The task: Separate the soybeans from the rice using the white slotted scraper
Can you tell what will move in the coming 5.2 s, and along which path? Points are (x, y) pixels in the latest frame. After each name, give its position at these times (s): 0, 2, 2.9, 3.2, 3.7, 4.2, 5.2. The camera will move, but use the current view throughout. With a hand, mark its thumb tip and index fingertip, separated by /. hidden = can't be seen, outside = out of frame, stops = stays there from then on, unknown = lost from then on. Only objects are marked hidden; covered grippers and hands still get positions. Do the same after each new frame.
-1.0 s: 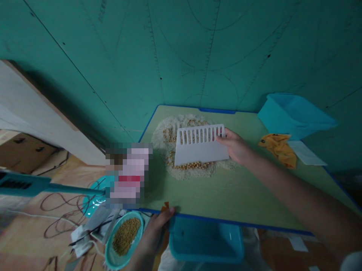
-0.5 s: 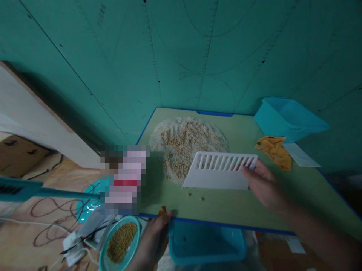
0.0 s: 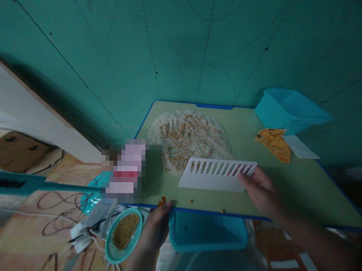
white slotted scraper: (217, 175) (205, 159) (243, 170) (259, 190) (264, 215) (228, 189) (224, 188)
blue rectangular plastic tub: (208, 230) (208, 230) (208, 230) (208, 230) (208, 230) (198, 233) (196, 234)
right hand: (238, 173)/(234, 167) (223, 153)/(219, 151) (262, 170)/(259, 164) (281, 187)/(278, 177) (288, 215)/(286, 208) (249, 186)/(246, 180) (246, 185)/(243, 179)

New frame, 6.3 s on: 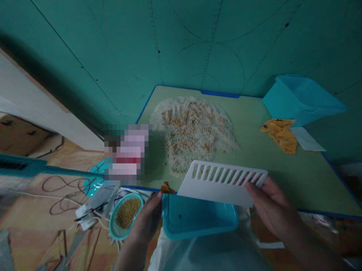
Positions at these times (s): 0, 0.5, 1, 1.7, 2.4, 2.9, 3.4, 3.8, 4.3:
white slotted scraper: (222, 183) (232, 160) (234, 163) (236, 176) (240, 160) (219, 151) (210, 160) (213, 164) (213, 172)
right hand: (247, 179)/(242, 175) (252, 163)/(253, 156) (255, 163)/(255, 158) (257, 174)/(254, 169) (260, 162)/(261, 158) (238, 149)/(238, 142) (231, 156)/(229, 149) (235, 160)/(232, 153) (235, 167)/(231, 160)

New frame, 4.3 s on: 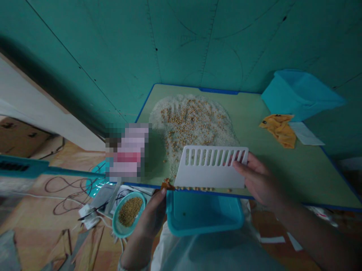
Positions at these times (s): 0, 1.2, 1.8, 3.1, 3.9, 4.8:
white slotted scraper: (212, 167) (268, 190) (204, 159) (216, 158) (213, 167) (217, 173)
blue rectangular plastic tub: (205, 212) (214, 211) (181, 208) (187, 210) (192, 210) (194, 210)
left hand: (167, 188)/(172, 179) (169, 183)/(181, 194) (135, 188)/(156, 193) (142, 187)/(160, 195) (146, 187)/(164, 194) (149, 185)/(169, 191)
right hand: (233, 161)/(230, 155) (292, 190)/(288, 179) (222, 157)/(222, 148) (235, 154)/(237, 149) (233, 162)/(232, 155) (240, 168)/(237, 163)

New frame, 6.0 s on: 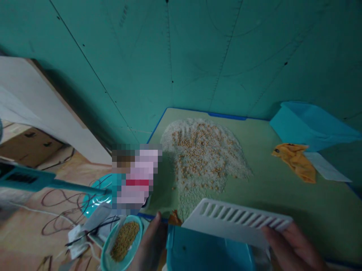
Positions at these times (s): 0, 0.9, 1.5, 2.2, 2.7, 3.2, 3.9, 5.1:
white slotted scraper: hidden (233, 190) (213, 204) (218, 203) (241, 177) (251, 157) (248, 175) (206, 159)

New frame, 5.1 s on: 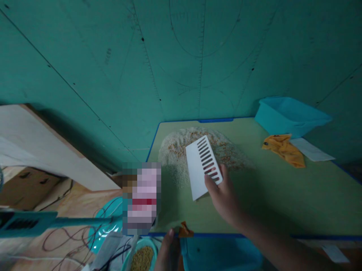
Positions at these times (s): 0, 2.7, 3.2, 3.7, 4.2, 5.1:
white slotted scraper: (203, 166) (231, 166) (230, 173) (229, 178) (230, 187) (239, 201)
blue rectangular plastic tub: (221, 256) (225, 245) stops
left hand: (173, 227)/(179, 219) (185, 229)/(188, 230) (184, 228)/(187, 223) (186, 226)/(186, 222) (184, 229)/(186, 221) (188, 229)/(192, 226)
right hand: (207, 175)/(211, 171) (244, 156)/(242, 153) (243, 161)/(241, 157) (242, 166)/(239, 162) (245, 172)/(241, 169) (252, 187)/(246, 178)

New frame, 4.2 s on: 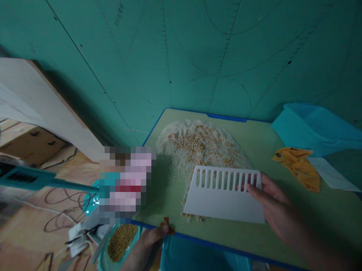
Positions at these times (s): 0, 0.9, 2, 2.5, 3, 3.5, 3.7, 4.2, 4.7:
white slotted scraper: (225, 194) (231, 212) (228, 203) (228, 218) (223, 218) (237, 170) (239, 178) (234, 186) (225, 198)
blue rectangular plastic tub: (205, 256) (205, 256) (190, 266) (186, 269) (190, 270) (197, 259) (204, 264) stops
left hand: (165, 225)/(169, 216) (169, 226)/(173, 223) (156, 225)/(164, 218) (152, 224)/(157, 222) (153, 222)/(158, 220) (150, 220)/(158, 213) (158, 219)/(164, 217) (164, 218)/(166, 217) (165, 221)/(170, 217)
right hand: (246, 182)/(242, 177) (251, 201)/(246, 189) (249, 195)/(247, 187) (254, 208)/(253, 200) (249, 212)/(246, 201) (257, 170)/(259, 166) (260, 174)/(261, 168) (254, 183)/(253, 174) (247, 193)/(246, 184)

